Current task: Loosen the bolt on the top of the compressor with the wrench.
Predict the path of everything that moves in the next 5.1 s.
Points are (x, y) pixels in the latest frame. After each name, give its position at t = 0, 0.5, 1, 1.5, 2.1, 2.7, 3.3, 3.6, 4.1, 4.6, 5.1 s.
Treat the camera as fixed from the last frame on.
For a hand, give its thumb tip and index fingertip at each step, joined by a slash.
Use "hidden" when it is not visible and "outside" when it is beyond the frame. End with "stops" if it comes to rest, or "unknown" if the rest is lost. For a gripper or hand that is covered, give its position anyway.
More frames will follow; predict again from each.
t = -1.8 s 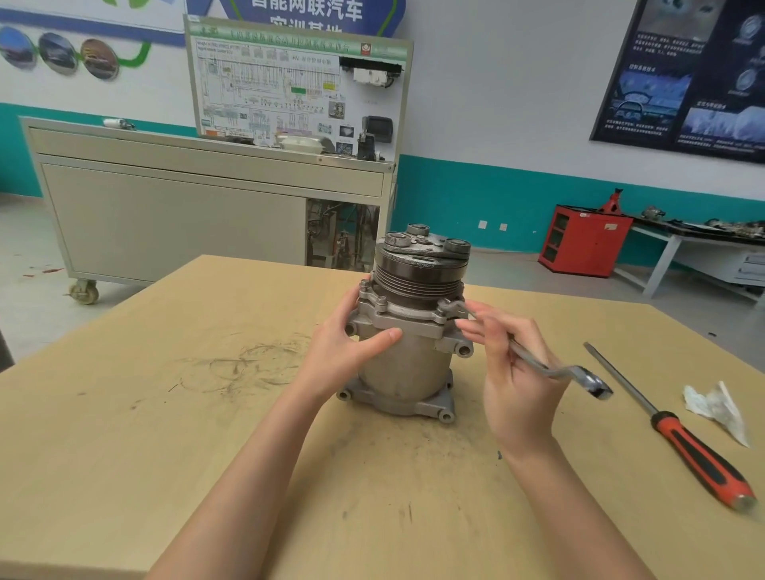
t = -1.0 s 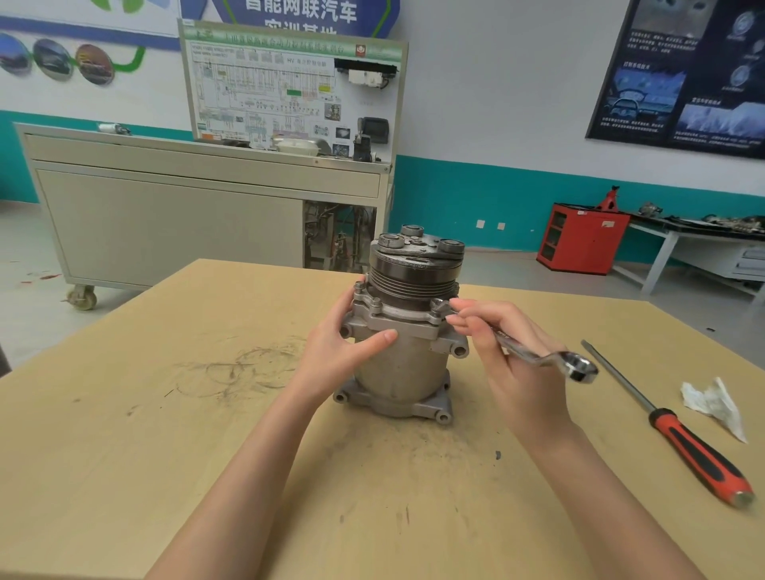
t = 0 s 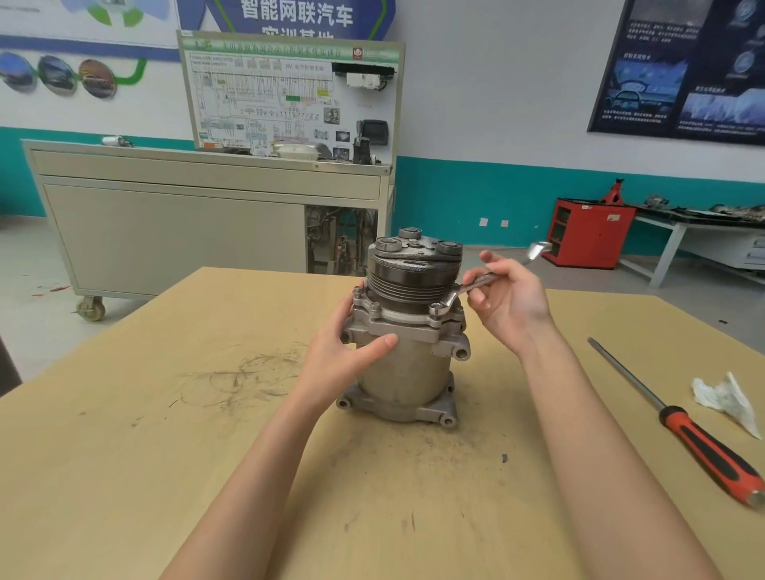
silver offset ring wrench: (488, 277) (526, 283) (516, 343) (517, 288) (531, 314) (481, 281) (521, 344) (519, 296) (534, 296) (489, 282) (522, 323)
right hand: (486, 268)/(482, 260) (508, 246)/(464, 274) (494, 307)/(458, 310) (503, 267)/(490, 285) (508, 271)/(473, 293) (479, 256)/(480, 278) (500, 301)/(469, 306) (512, 272)/(493, 293) (525, 256)/(482, 287) (486, 263)/(478, 277) (502, 286)/(473, 291)

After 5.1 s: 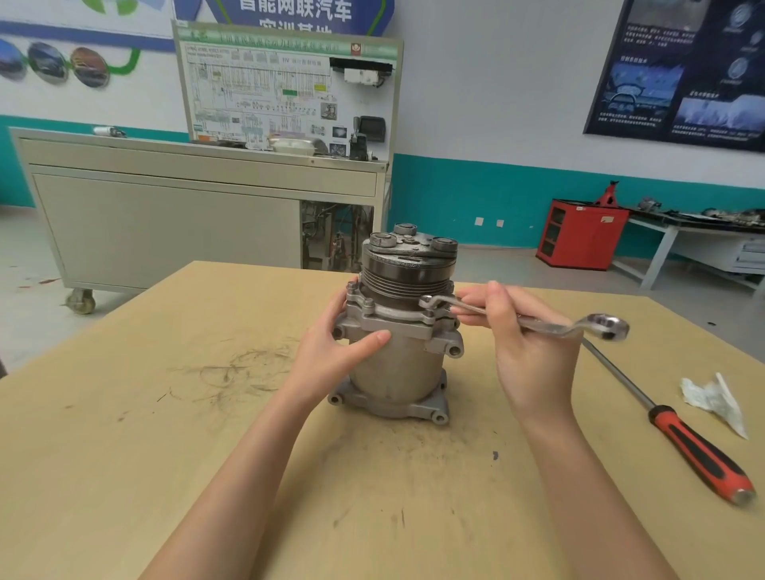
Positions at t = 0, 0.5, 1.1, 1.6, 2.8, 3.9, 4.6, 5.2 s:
silver offset ring wrench: (516, 321) (523, 322) (532, 283) (504, 290) (472, 277) (498, 272) (525, 294) (474, 302)
right hand: (496, 283)/(468, 288) (495, 287)/(467, 298) (531, 243)/(485, 276) (504, 267)/(486, 284) (480, 242)/(469, 270) (511, 240)/(493, 262) (521, 266)/(487, 289) (424, 302)/(434, 302)

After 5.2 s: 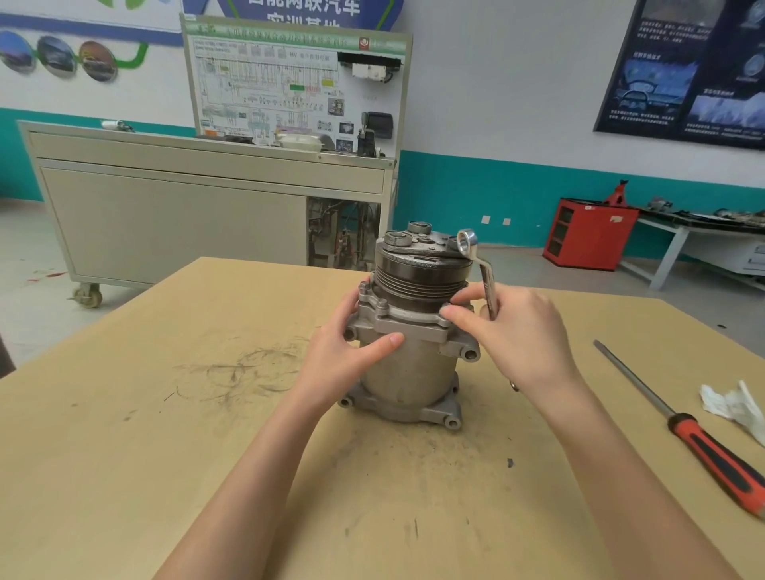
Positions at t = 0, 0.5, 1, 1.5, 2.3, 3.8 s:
silver offset ring wrench: (493, 305) (491, 300) (577, 268) (551, 305) (541, 341) (537, 292)
right hand: (440, 303)/(450, 304) (445, 300)/(438, 301) (549, 226)/(516, 256) (523, 279)/(505, 279) (518, 293)/(483, 296) (525, 266)/(501, 275)

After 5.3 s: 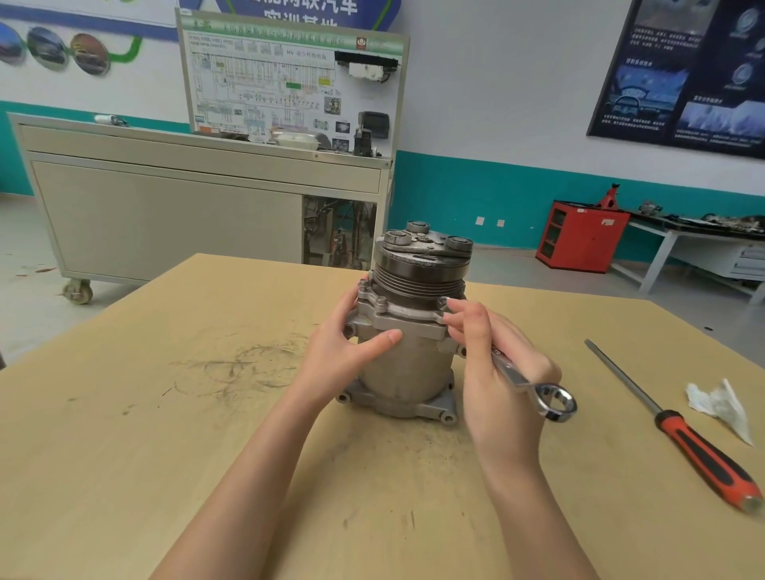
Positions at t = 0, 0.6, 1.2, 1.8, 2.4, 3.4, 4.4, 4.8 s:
silver offset ring wrench: (500, 359) (509, 275) (541, 327) (539, 334) (541, 280) (526, 338) (516, 272) (468, 300)
right hand: (476, 310)/(450, 307) (506, 245)/(516, 276) (518, 276)/(482, 312) (508, 281)/(472, 310) (534, 237)/(508, 278) (493, 286)/(465, 305) (466, 254)/(469, 288) (434, 296)/(442, 303)

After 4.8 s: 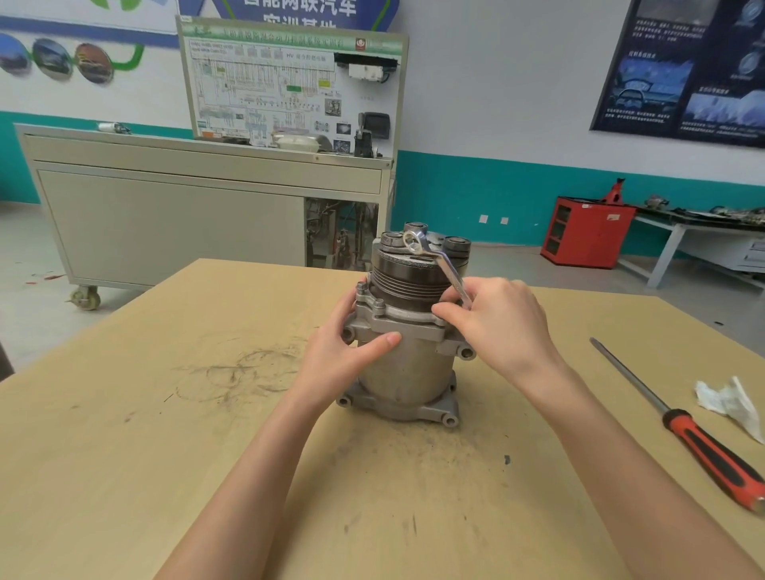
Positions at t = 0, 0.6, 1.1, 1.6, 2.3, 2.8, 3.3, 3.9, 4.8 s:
silver offset ring wrench: (466, 301) (576, 278) (504, 338) (504, 281) (511, 341) (485, 287) (521, 330) (540, 312) (509, 320)
right hand: (432, 298)/(440, 305) (546, 259)/(512, 273) (467, 318)/(451, 311) (503, 274)/(490, 284) (477, 322)/(469, 311) (484, 280)/(477, 284) (483, 306)/(473, 300) (509, 290)/(488, 300) (472, 299)/(467, 289)

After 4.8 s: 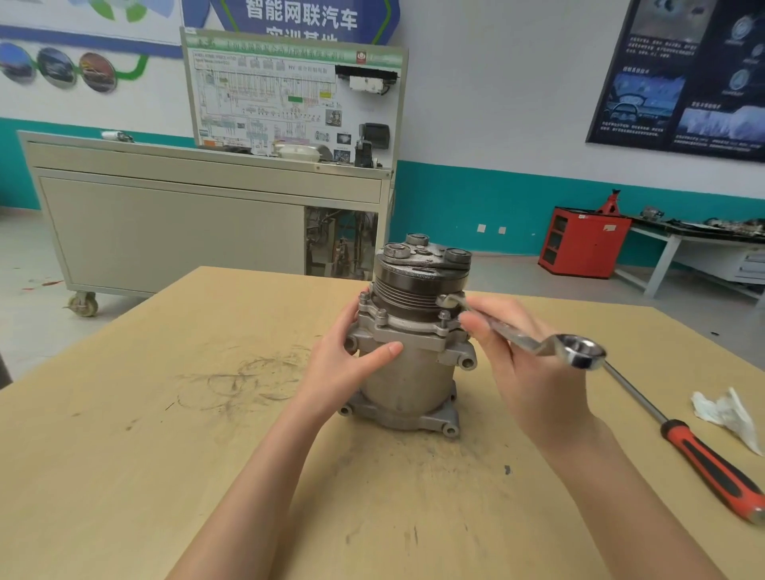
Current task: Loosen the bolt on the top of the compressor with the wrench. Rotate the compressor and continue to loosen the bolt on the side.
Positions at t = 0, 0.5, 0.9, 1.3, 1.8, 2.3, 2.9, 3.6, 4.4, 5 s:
silver offset ring wrench: (509, 331) (532, 322) (487, 294) (533, 297) (468, 335) (570, 380) (571, 356) (514, 366) (523, 339) (527, 280)
small dark hex bolt: (443, 318) (443, 318) (443, 318) (443, 318) (443, 318) (538, 375) (537, 427) stops
left hand: (404, 343)/(372, 290) (405, 341)/(368, 289) (402, 344)/(371, 288) (400, 343)/(367, 291) (407, 342)/(372, 287) (401, 343)/(367, 285) (482, 339)/(378, 262) (405, 343)/(349, 243) stops
right hand: (473, 311)/(468, 300) (494, 303)/(474, 310) (486, 282)/(479, 291) (503, 263)/(496, 294) (433, 308)/(446, 315) (530, 357)/(548, 376) (544, 329)/(553, 364) (483, 346)/(468, 319) (505, 316)/(475, 324) (488, 263)/(464, 281)

